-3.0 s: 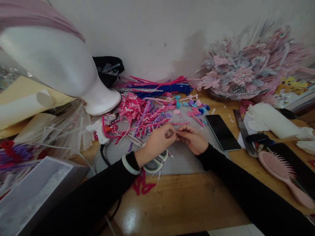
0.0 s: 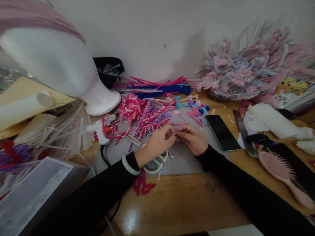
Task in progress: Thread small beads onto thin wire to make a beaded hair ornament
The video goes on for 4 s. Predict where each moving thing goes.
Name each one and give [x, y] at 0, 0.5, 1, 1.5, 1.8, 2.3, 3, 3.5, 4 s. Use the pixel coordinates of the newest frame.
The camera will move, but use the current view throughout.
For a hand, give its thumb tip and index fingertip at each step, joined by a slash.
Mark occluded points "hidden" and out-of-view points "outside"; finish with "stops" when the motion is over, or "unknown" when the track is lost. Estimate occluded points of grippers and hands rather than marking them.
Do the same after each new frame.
left hand: [173, 136]/[174, 136] [173, 136]/[174, 136] [173, 136]/[174, 137] [176, 137]/[178, 134] [176, 137]/[178, 133] [175, 136]/[176, 135] [177, 129]/[176, 134] [178, 131]/[176, 135] [175, 132]/[173, 134]
right hand: [177, 133]/[180, 131] [177, 133]/[180, 131] [178, 134]/[181, 133] [180, 133]/[182, 133] [180, 134]/[183, 133] [184, 129]/[187, 128] [177, 134]/[176, 127] [178, 132]/[177, 136] [183, 127]/[182, 132]

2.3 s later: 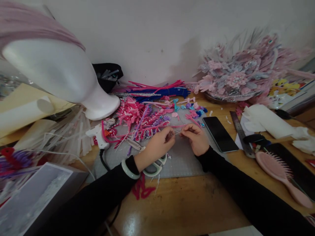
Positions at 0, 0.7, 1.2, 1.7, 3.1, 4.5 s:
thin beaded wire strand: [177, 134] [174, 133] [175, 133] [175, 132] [180, 132] [185, 131]
left hand: [173, 138]/[175, 138] [175, 132]/[175, 136] [176, 133]/[174, 138] [173, 134]/[171, 137] [173, 133]/[170, 137] [176, 140]/[172, 146]
right hand: [182, 132]/[185, 131] [175, 136]/[175, 130] [176, 135]/[175, 138] [181, 129]/[181, 134] [192, 122]/[190, 130] [196, 117]/[198, 120]

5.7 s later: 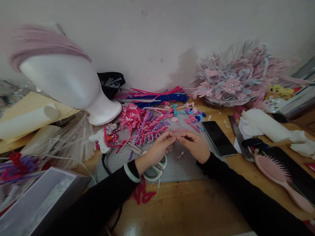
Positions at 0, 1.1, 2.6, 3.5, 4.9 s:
right hand: [178, 138]/[177, 138] [184, 132]/[184, 134] [183, 139]/[184, 138] [176, 140]/[178, 140] [187, 133]/[189, 134]

